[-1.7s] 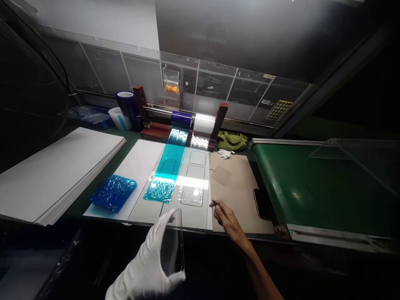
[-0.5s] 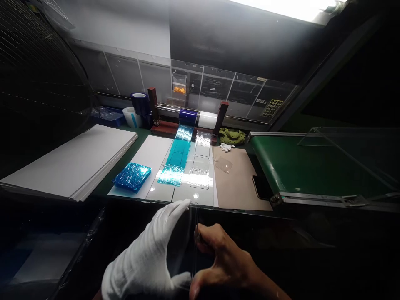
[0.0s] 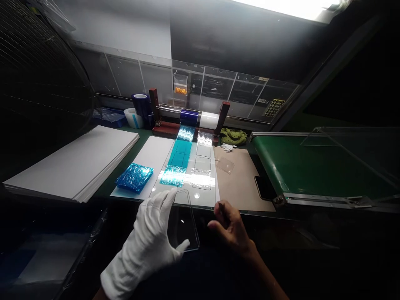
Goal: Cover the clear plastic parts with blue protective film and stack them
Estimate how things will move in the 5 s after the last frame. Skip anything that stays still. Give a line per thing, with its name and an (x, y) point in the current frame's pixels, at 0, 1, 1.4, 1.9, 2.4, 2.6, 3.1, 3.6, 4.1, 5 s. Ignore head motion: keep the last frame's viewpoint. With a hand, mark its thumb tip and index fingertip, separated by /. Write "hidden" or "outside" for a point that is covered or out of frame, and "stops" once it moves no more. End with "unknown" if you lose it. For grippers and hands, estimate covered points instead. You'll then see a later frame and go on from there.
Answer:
clear plastic part: (184, 221) (188, 205) (202, 170) (203, 161) (201, 162) stops
clear plastic part: (226, 166) (226, 166) (226, 166) (226, 166) (226, 166) (226, 166) (226, 166) (220, 165) (199, 187) (200, 216)
slim craft knife: (221, 211) (235, 195) stops
left hand: (185, 235)/(175, 190) (162, 190)/(199, 195) (171, 175)/(196, 178) (179, 177)/(193, 178) (183, 177)/(194, 174) (183, 179)/(193, 177) (175, 178)/(194, 177) (174, 178)/(192, 178) (210, 199)/(185, 168) (202, 225)/(195, 189)
right hand: (207, 224)/(215, 220) (180, 228)/(181, 184) (195, 181)/(197, 157) (203, 166)/(202, 150) (201, 166)/(201, 152) (201, 166)/(200, 152) (214, 157)/(214, 149) (221, 155)/(219, 159) (211, 169)/(207, 172) (220, 192)/(208, 196)

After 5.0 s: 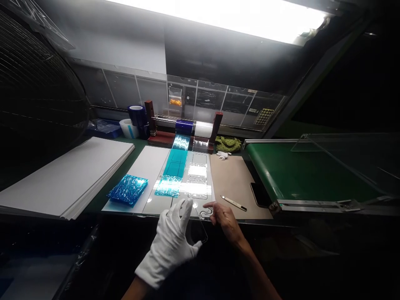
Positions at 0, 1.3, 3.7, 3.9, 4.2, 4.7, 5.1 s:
clear plastic part: (196, 228) (190, 219) hidden (176, 229) (173, 227) (179, 244) (182, 246)
slim craft knife: (234, 203) (234, 203) hidden (220, 205) (208, 219) (194, 233) (195, 233)
left hand: (198, 239)/(190, 200) (199, 236)/(192, 211) (150, 232)/(179, 210) (159, 230)/(177, 209) (186, 251)/(170, 202) (192, 282)/(180, 209) (191, 283)/(184, 209)
right hand: (214, 203)/(203, 207) (199, 210)/(198, 217) unknown

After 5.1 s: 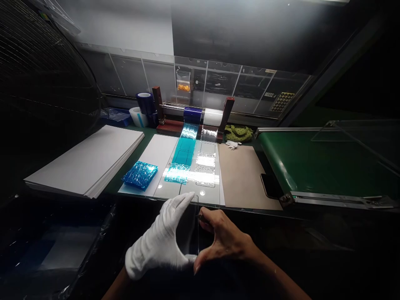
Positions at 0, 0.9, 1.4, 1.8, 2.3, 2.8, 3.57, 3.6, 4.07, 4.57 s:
clear plastic part: (190, 227) (185, 229) (180, 212) (177, 204) (190, 191) (212, 164) (208, 145) stops
slim craft knife: (202, 217) (197, 223) (223, 200) (245, 183) (250, 184) stops
left hand: (199, 261)/(192, 194) (194, 262)/(190, 198) (185, 229)/(172, 187) (185, 214)/(162, 185) (191, 186)/(176, 169) (197, 170)/(179, 156) (193, 175)/(177, 167) stops
right hand: (194, 281)/(204, 231) (185, 272)/(201, 240) (209, 202)/(217, 205) (239, 185)/(238, 175) (189, 207)/(195, 179) (206, 170)/(209, 150) (213, 150)/(212, 133) stops

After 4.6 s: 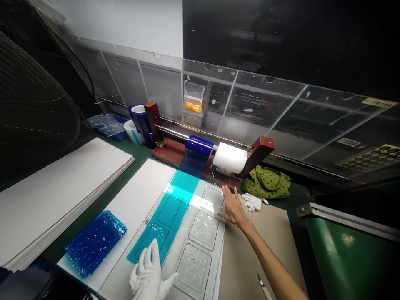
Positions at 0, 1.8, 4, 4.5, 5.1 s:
plastic part with blue film: (151, 242) outside (130, 283) stops
slim craft knife: (264, 288) (264, 288) (218, 242) (237, 254) outside
blue protective film strip: (177, 197) (152, 239) (139, 273) stops
left hand: (170, 270)/(152, 242) outside/(115, 293) (178, 276)/(177, 265) outside/(169, 276) (166, 297)/(170, 279)
right hand: (217, 210)/(223, 188) (230, 271)/(234, 257) (204, 241)/(203, 248) (223, 252)/(220, 257) outside/(218, 297)

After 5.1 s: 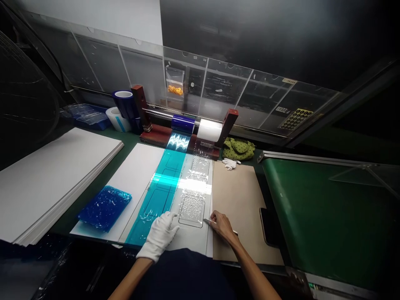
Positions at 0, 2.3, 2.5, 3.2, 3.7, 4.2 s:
clear plastic part: (192, 208) hidden (156, 202) stops
slim craft knife: (220, 227) (216, 216) (221, 195) (202, 165) (219, 172) (221, 196)
right hand: (212, 223)/(211, 221) (212, 212)/(211, 212) (215, 191)/(212, 192) (195, 168)/(194, 172) (212, 173)/(210, 176) (215, 194)/(213, 195)

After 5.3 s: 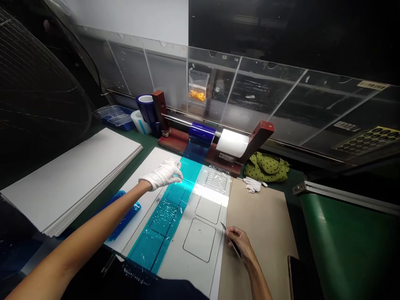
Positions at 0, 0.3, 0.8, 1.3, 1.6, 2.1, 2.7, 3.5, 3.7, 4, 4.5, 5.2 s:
plastic part with blue film: (144, 255) (144, 255) (144, 255) (144, 255) (144, 255) (144, 255) (144, 254) (118, 244) (108, 220) (114, 215) stops
slim craft knife: (232, 242) (227, 242) (228, 245) (207, 236) (180, 246) (160, 235) (179, 246) (185, 292) (181, 296) (183, 294) (193, 267) (177, 199)
right hand: (226, 231)/(226, 232) (221, 232)/(222, 233) (221, 233)/(221, 234) (205, 237)/(203, 232) (176, 241)/(172, 240) (150, 231)/(150, 232) (167, 241)/(167, 243) (184, 293)/(181, 288) (179, 295)/(177, 289) (181, 294)/(179, 287) (188, 260)/(187, 254) (167, 197)/(168, 199)

